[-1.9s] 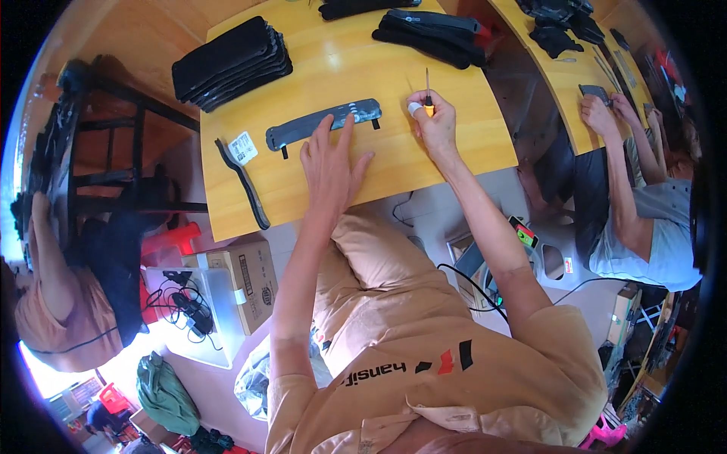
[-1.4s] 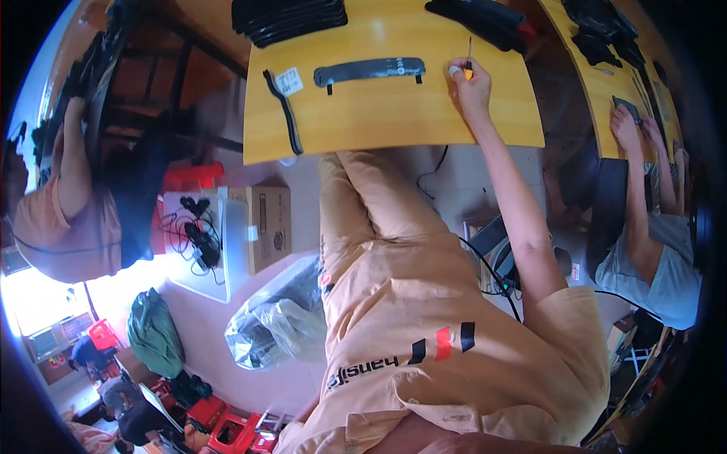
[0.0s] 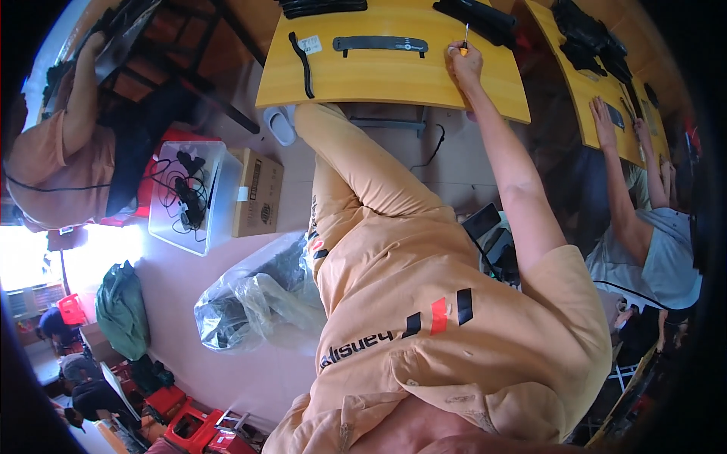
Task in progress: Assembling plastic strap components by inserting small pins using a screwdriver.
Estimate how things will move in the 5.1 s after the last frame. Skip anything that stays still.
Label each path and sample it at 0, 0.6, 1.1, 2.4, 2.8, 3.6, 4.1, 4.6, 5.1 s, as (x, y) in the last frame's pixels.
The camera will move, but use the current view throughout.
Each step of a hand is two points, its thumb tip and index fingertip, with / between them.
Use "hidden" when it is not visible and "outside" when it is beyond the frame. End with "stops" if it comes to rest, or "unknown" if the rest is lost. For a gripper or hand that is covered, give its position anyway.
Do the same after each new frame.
orange-handled screwdriver: (465, 44) (467, 43) (467, 46) (469, 55) (472, 58) (469, 55) (375, 75) hidden hidden
thin stack of black straps: (304, 62) (304, 62) (304, 62) (304, 62) (304, 62) (282, 70) (325, 50) (294, 42) (288, 38)
left hand: (328, 324)/(324, 322) (333, 325)/(331, 324) (327, 318)/(327, 318) (302, 271)/(308, 277) (270, 105)/(276, 115) (290, 82)/(295, 82) (320, 62)/(343, 61) (311, 59)/(326, 57) (315, 58)/(324, 55)
right hand: (452, 47)/(452, 48) (453, 48)/(453, 48) (453, 49)/(452, 50) (454, 56)/(454, 55) (456, 60)/(457, 59) (454, 58)/(453, 54) (362, 87)/(349, 70) (379, 74)/(354, 50) (381, 83)/(342, 53)

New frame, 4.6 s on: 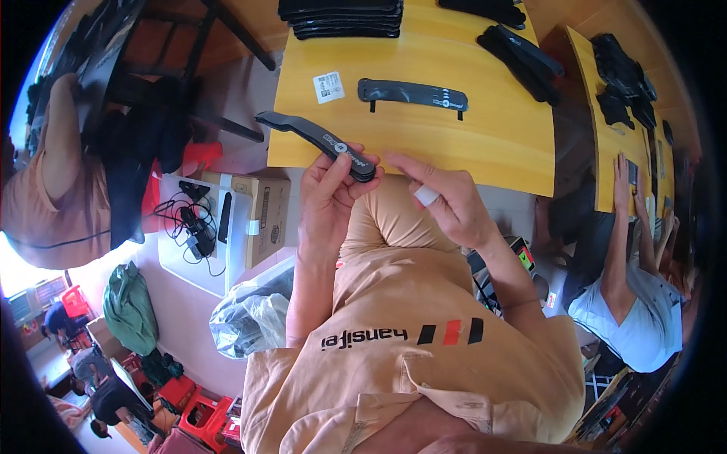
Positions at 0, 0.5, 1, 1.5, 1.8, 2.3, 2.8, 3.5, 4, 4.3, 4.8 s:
thin stack of black straps: (318, 135) (312, 135) (313, 130) (319, 129) (320, 127) (320, 129) (327, 144) (327, 130) (332, 134) (326, 127) (347, 144)
left hand: (340, 154)/(356, 146) (346, 161)/(356, 148) (354, 160)/(361, 147) (374, 164)/(370, 148) (382, 164)/(375, 148) (382, 164)/(376, 154) (379, 171)/(378, 182) (372, 176)/(373, 192) (369, 174)/(371, 195) (375, 172)/(374, 192) (365, 180)/(373, 200)
right hand: (421, 188)/(395, 156) (421, 196)/(382, 167) (431, 196)/(387, 169) (434, 194)/(394, 167) (438, 196)/(399, 172) (423, 197)/(392, 171) (417, 194)/(389, 169) (401, 205)/(377, 173) (413, 204)/(385, 172) (407, 197)/(384, 163) (412, 173)/(404, 173)

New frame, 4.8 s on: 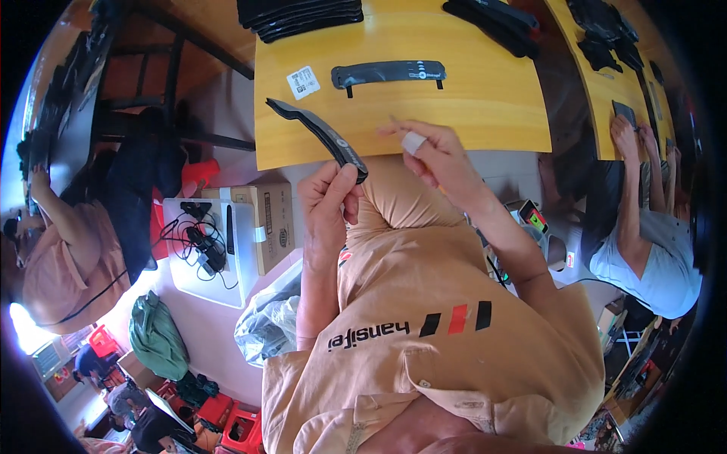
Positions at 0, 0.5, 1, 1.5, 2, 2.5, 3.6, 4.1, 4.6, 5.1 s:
orange-handled screwdriver: (411, 136) (404, 203) (424, 190) (413, 189) (436, 191) (561, 147) (580, 159) (571, 169) (508, 162) (492, 152)
thin stack of black straps: (323, 133) (360, 136) (374, 156) (374, 144) (390, 179) (347, 246) (288, 109) (297, 98) stops
single black strap with logo: hidden hidden (399, 201) (400, 193) (401, 187) (491, 170) (530, 146) (500, 118) (403, 154) (406, 132)
left hand: (349, 165)/(361, 185) (370, 201)/(375, 220) (371, 203)/(379, 223) (380, 193)/(385, 215) (356, 214)/(356, 238) (273, 280)/(278, 277) (293, 138)/(318, 156) (308, 156)/(335, 187) (387, 133)/(401, 139) (357, 124)/(360, 119)
right hand: (397, 151)/(389, 152) (402, 214)/(400, 205) (410, 189)/(414, 204) (393, 206)/(411, 203) (424, 163)/(426, 182) (568, 116)/(565, 134) (566, 161)/(577, 171) (545, 169)/(553, 160) (490, 171)/(480, 162) (473, 138)/(469, 136)

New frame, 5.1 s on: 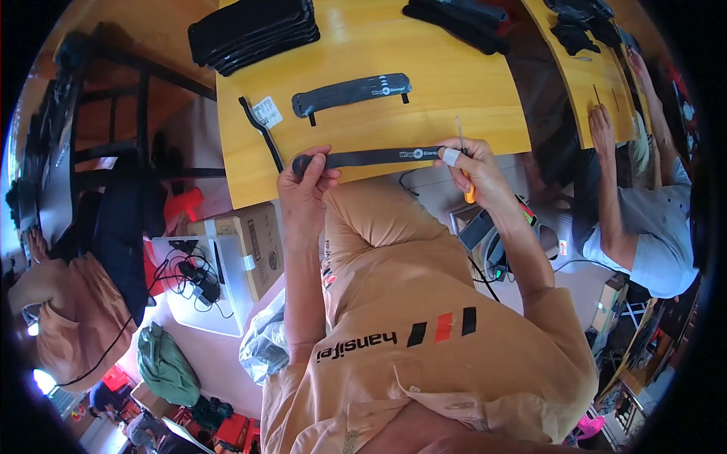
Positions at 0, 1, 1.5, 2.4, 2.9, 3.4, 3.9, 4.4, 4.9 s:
orange-handled screwdriver: (465, 165) (435, 95) (433, 95) (434, 93) (434, 92) (432, 91) (431, 90) (427, 88) (420, 85)
single black strap with logo: (371, 157) (353, 106) stops
left hand: (320, 156)/(323, 148) (297, 118)/(297, 118) (298, 119)/(294, 117) (299, 116)/(294, 117) (299, 115)/(294, 116) (298, 115)/(294, 116) stops
right hand: (443, 153)/(438, 150) (411, 98)/(410, 93) (412, 99)/(411, 91) (413, 97)/(415, 90) (414, 96)/(416, 90) stops

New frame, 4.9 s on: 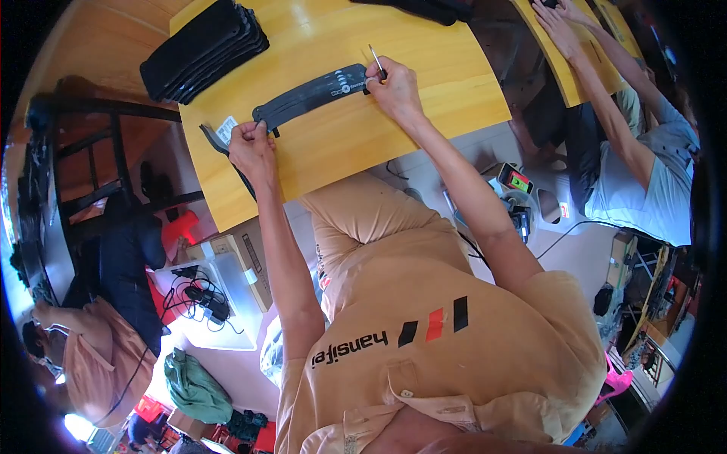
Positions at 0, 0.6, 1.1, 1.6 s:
left hand: (262, 122)/(258, 126) (263, 122)/(260, 127) (257, 124)/(255, 127) (336, 130)/(319, 102)
right hand: (372, 80)/(372, 75) (373, 78)/(371, 75) (373, 78)/(372, 77) (366, 99)/(356, 86)

